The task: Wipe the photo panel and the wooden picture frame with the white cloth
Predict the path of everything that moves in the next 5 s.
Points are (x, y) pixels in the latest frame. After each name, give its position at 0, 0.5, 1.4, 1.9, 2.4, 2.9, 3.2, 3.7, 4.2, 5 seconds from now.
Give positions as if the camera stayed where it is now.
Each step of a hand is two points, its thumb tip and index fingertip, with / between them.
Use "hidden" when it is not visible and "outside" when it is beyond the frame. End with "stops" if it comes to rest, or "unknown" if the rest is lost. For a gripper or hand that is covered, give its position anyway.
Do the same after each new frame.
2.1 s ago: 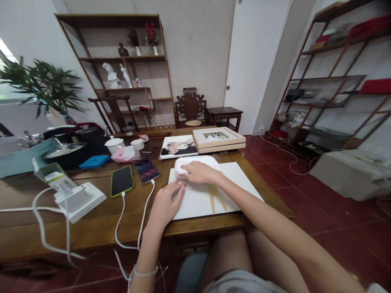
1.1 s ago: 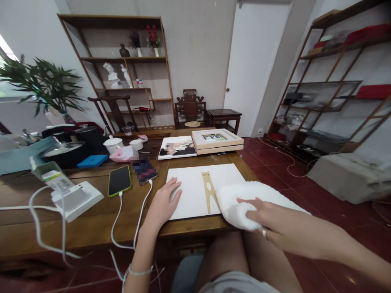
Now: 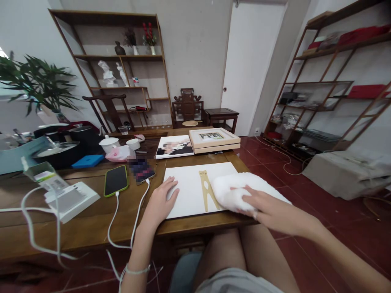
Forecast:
white fluffy cloth: (246, 192) (232, 172) (224, 186) (218, 174) (211, 190) (201, 168) (199, 177) (203, 178) (193, 198) (201, 165)
left hand: (178, 189)/(178, 183) (178, 189)/(179, 183) (179, 189)/(179, 183) (179, 189)/(179, 182) (179, 189)/(178, 183) (178, 189)/(178, 182) (175, 187)/(179, 182) (174, 187)/(179, 182) (164, 180)/(172, 170) (177, 188)/(180, 186)
right hand: (248, 210)/(243, 213) (226, 182)/(224, 186) (218, 204)/(210, 206) (208, 180)/(210, 185) (210, 212)/(200, 215) (191, 178)/(189, 180) (189, 194)/(185, 193) (199, 191)/(194, 191) (186, 230)/(181, 228) (189, 170)/(189, 172)

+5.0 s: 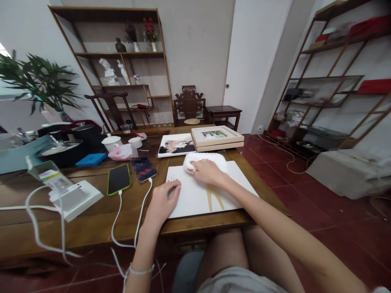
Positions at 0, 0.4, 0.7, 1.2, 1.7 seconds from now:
white fluffy cloth: (205, 164) (246, 184) (248, 188) (241, 177) (239, 176)
right hand: (192, 169)/(192, 171) (249, 200)/(239, 203) (247, 204)/(242, 206) (236, 187)/(230, 190) (231, 185)/(231, 189)

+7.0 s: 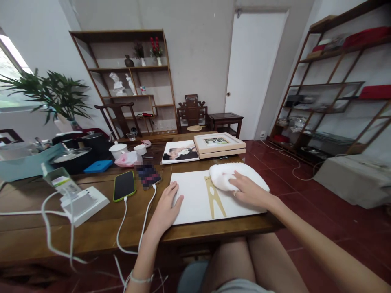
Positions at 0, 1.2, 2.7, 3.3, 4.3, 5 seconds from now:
white fluffy cloth: (237, 179) (246, 191) (256, 207) (242, 180) (248, 192) (237, 175)
right hand: (237, 192)/(227, 190) (258, 208)/(241, 208) (271, 239)/(247, 235) (243, 196)/(228, 190) (255, 213)/(237, 211) (237, 189)/(223, 185)

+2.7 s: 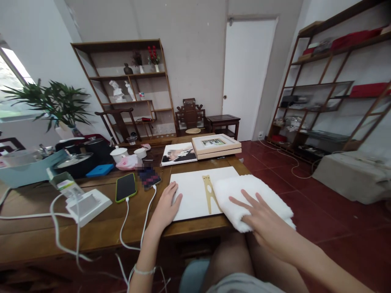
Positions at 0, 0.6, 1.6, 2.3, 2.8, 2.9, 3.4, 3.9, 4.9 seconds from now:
white fluffy cloth: (250, 202) (237, 178) (243, 188) (233, 173) (244, 187) (237, 177) (251, 203) (229, 170) (235, 177)
right hand: (265, 231)/(243, 229) (239, 193)/(225, 188) (250, 208)/(234, 207) (233, 187)/(220, 184) (255, 208)/(236, 206) (241, 193)/(227, 189) (255, 231)/(236, 225) (226, 181)/(218, 180) (234, 194)/(224, 190)

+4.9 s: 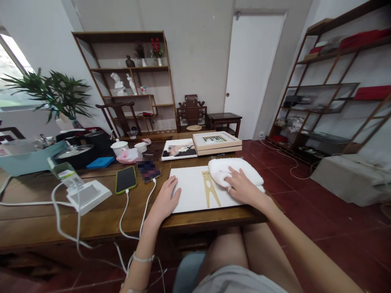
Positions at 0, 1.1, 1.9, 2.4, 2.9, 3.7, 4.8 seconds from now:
white fluffy cloth: (235, 173) (239, 185) (231, 175) (227, 170) (208, 197) (198, 172) (205, 192)
right hand: (233, 189)/(222, 186) (237, 206)/(226, 202) (229, 189)/(222, 189) (222, 181)/(214, 180) (208, 224)/(195, 222) (193, 186)/(186, 182) (201, 216)/(190, 212)

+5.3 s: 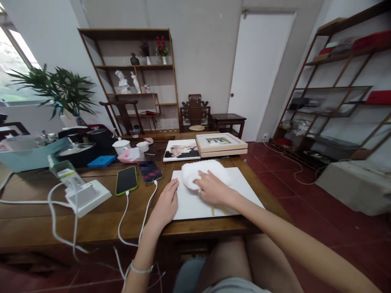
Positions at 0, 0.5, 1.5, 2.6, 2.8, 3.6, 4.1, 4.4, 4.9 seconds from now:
white fluffy cloth: (205, 175) (244, 188) (259, 211) (232, 174) (233, 178) (199, 181) (242, 175) (255, 206) (238, 174)
right hand: (200, 190)/(195, 186) (247, 208)/(239, 209) (268, 244)/(254, 246) (227, 186)/(218, 183) (227, 193)/(217, 189) (189, 204)/(182, 198) (243, 191)/(234, 188) (263, 238)/(241, 233) (233, 186)/(221, 181)

